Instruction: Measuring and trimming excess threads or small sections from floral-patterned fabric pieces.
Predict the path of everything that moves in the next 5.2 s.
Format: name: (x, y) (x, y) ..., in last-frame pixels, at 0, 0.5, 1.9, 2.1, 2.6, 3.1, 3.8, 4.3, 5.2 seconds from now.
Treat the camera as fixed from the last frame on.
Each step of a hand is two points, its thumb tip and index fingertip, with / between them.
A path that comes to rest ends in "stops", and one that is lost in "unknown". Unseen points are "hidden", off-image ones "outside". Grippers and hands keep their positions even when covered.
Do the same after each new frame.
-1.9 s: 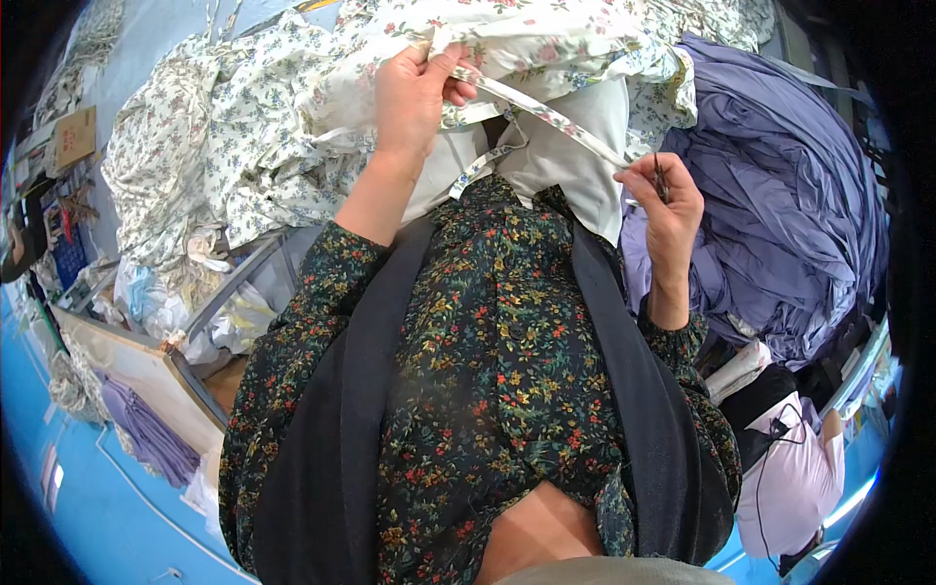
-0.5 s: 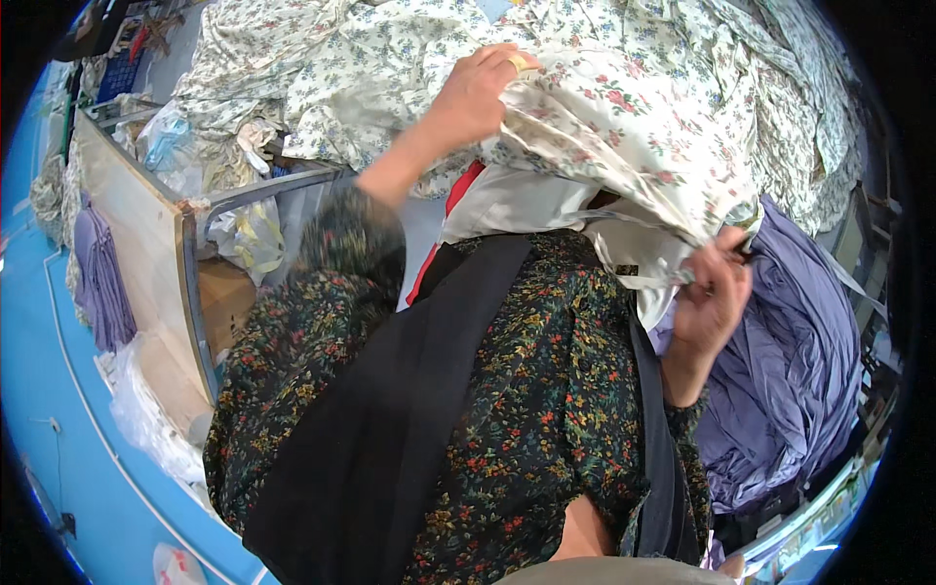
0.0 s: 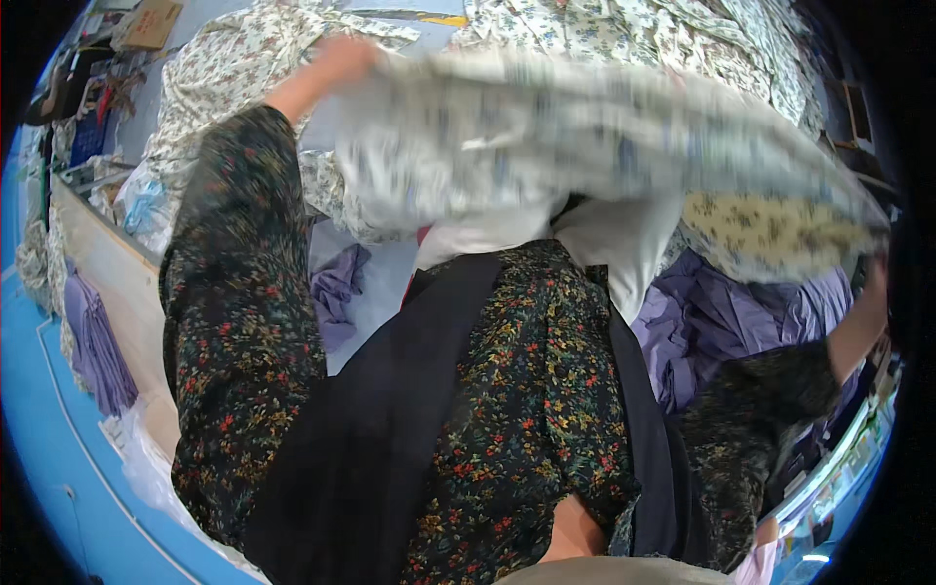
white rose-print fabric cover with ties: (570, 132) (578, 54) (581, 147) (582, 146) (592, 124) (577, 105) (575, 136) (587, 130) (547, 114)
black thread snips: (800, 259) (838, 271) (637, 231) (615, 229) (719, 206) (615, 183) (629, 210) (640, 295) (657, 298)
left hand: (351, 67)/(347, 58) (210, 35)/(206, 9) (595, 202)/(591, 215) (592, 205)/(589, 214) (575, 155)/(579, 149) (581, 155)/(583, 153) (561, 242)/(571, 250) (600, 163)/(621, 148) (590, 160)/(588, 114)

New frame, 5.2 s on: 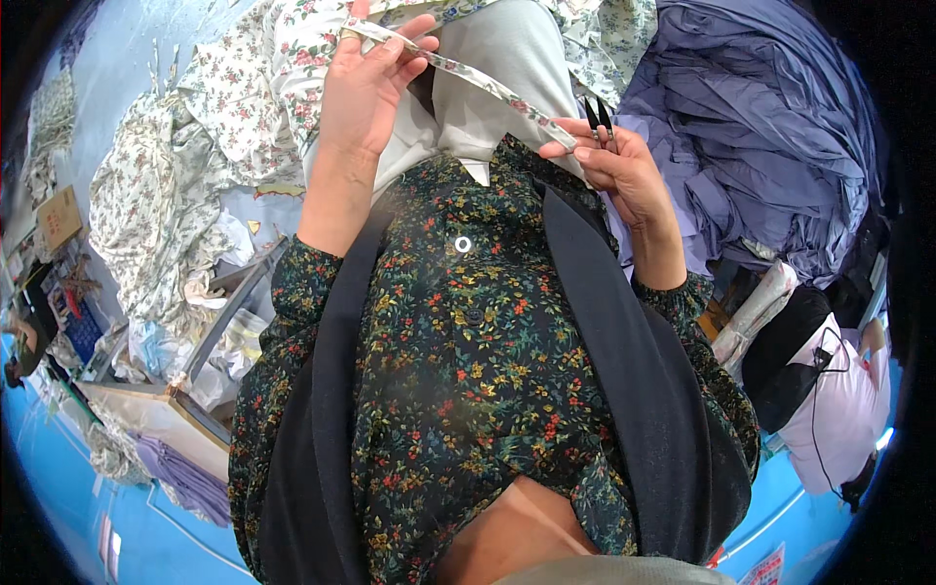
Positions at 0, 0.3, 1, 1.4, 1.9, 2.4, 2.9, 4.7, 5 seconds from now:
white rose-print fabric cover with ties: (314, 44) (366, 13) (368, 35) (365, 42) (364, 46) (359, 47) (357, 45) (348, 23) (349, 22)
black thread snips: (601, 127) (557, 94) (496, 111) (477, 99) (488, 76) (466, 89) (458, 76) (422, 58) (422, 56)
left hand: (395, 42)/(371, 4) (205, 58)/outside (420, 83)/(441, 120) (420, 94)/(435, 117) (433, 97)/(439, 113) (433, 95)/(443, 103) (438, 96)/(444, 112) (385, 56)/(394, 50) (388, 54)/(395, 50)
right hand: (583, 155)/(558, 125) (536, 115)/(512, 97) (469, 129)/(466, 144) (454, 98)/(461, 95) (487, 75)/(484, 76) (466, 94)/(478, 85) (457, 81)/(472, 77) (426, 63)/(435, 49) (426, 63)/(437, 49)

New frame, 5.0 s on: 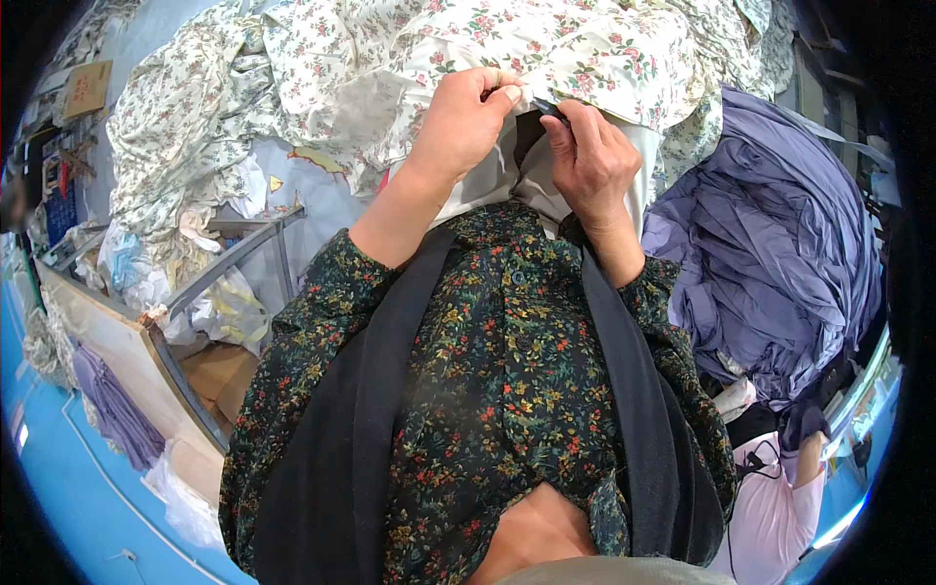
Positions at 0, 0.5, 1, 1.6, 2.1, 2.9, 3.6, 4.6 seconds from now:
black thread snips: (550, 110) (538, 120) (579, 125) (551, 116) (556, 111) (568, 128) (612, 144) (613, 128)
left hand: (519, 92)/(521, 89) (516, 99)/(522, 94) (524, 97)/(526, 93) (524, 99)/(526, 95) (529, 99)/(536, 95) (527, 103)/(533, 97) (541, 111)/(543, 113) (541, 118)/(546, 121)
right hand: (550, 117)/(565, 111) (550, 119)/(549, 102) (565, 126)/(573, 122) (551, 124)/(567, 117) (560, 117)/(567, 121) (566, 119)/(562, 125) (592, 147)/(590, 159) (592, 130)/(578, 135)

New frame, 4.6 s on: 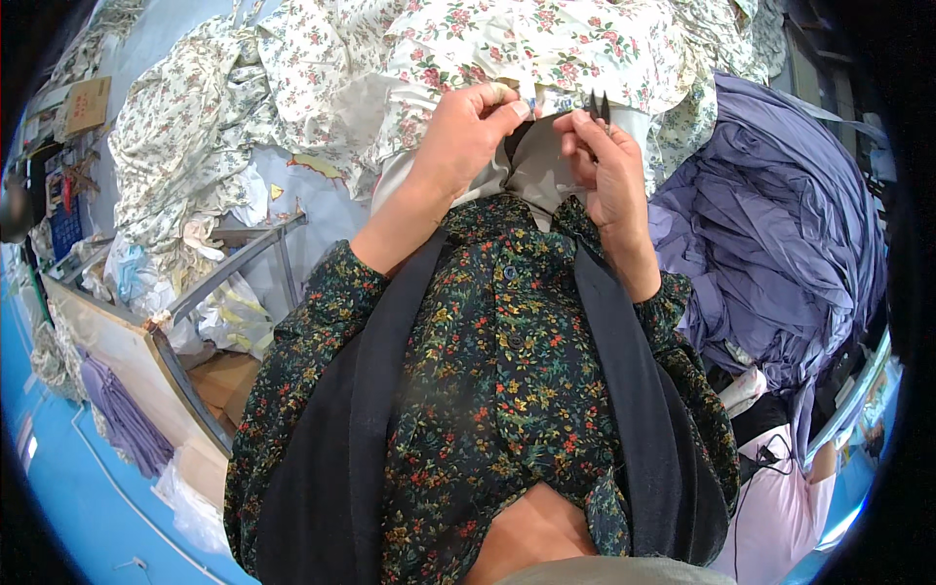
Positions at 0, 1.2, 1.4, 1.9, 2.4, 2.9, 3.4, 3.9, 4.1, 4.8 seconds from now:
white rose-print fabric cover with ties: (490, 44) (480, 73) (481, 72) (482, 72) (486, 58) (474, 32) (457, 35) (456, 35) (449, 39) (441, 48)
black thread snips: (600, 114) (598, 147) (580, 165) (587, 170) (605, 149) (601, 180) (616, 182) (580, 157) (582, 149) (584, 142)
left hand: (525, 110)/(532, 112) (543, 158)/(536, 171) (541, 152)/(542, 168) (546, 152)/(545, 168) (524, 104)/(559, 114) unknown
right hand: (578, 118)/(565, 124) (576, 164)/(571, 159) (573, 168)/(575, 161) (579, 167)/(581, 166) (568, 163)/(560, 157) (578, 186)/(567, 195) (600, 190)/(591, 210) (561, 159)/(557, 156) (559, 158)/(552, 160) (570, 150)/(559, 157)

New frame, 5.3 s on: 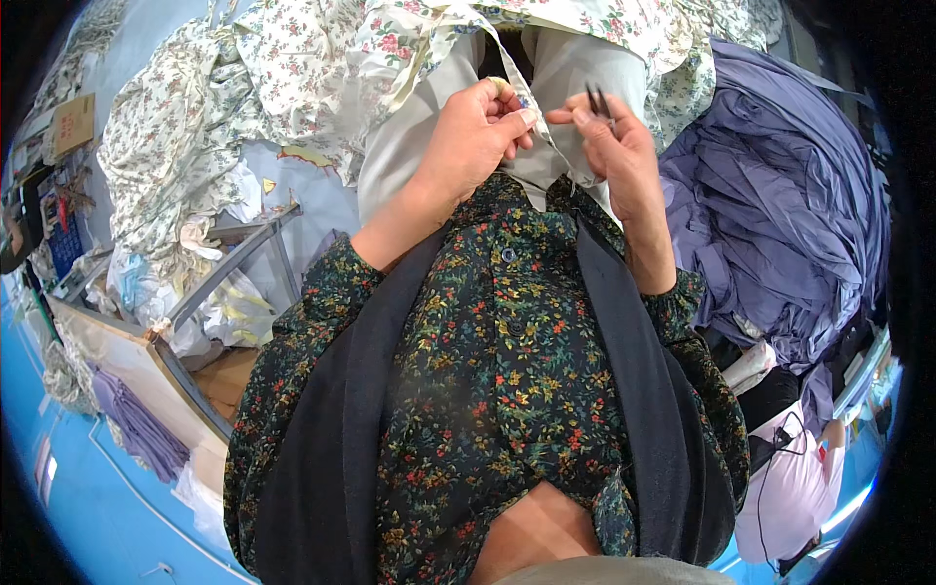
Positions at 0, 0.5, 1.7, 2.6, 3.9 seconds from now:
black thread snips: (601, 111) (588, 125) (579, 113) (576, 117) (600, 120)
left hand: (536, 114)/(528, 113) (541, 122)/(540, 125) (531, 124)/(531, 136) (505, 85)/(506, 91) (550, 140)/(563, 132)
right hand: (582, 109)/(577, 114) (557, 133)/(559, 130) (554, 118)/(554, 121) (552, 128)/(538, 129) (579, 146)/(579, 131)

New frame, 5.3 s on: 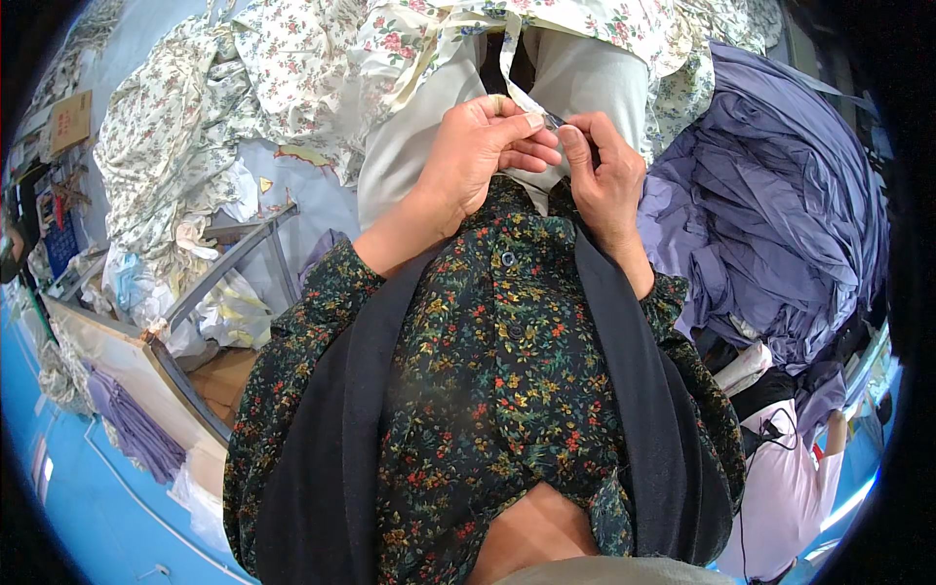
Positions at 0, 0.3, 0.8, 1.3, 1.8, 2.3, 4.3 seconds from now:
white rose-print fabric cover with ties: (424, 26) (425, 26) (425, 24) (423, 22) (425, 15) (411, 20) (267, 27)
black thread snips: (560, 124) (572, 126) (578, 119) (579, 119) (625, 141) (590, 64) (764, 43)
left hand: (537, 115)/(541, 125) (537, 115)/(543, 126) (543, 120)/(546, 129) (563, 153)/(553, 159) (500, 50)/(502, 61) (444, 119)/(437, 137) (49, 232)/(46, 212)
right hand: (569, 125)/(575, 132) (576, 125)/(576, 130) (581, 116)/(578, 121) (566, 122)/(561, 124) (607, 155)/(600, 157) (582, 69)/(581, 21) (747, 38)/(735, 36)

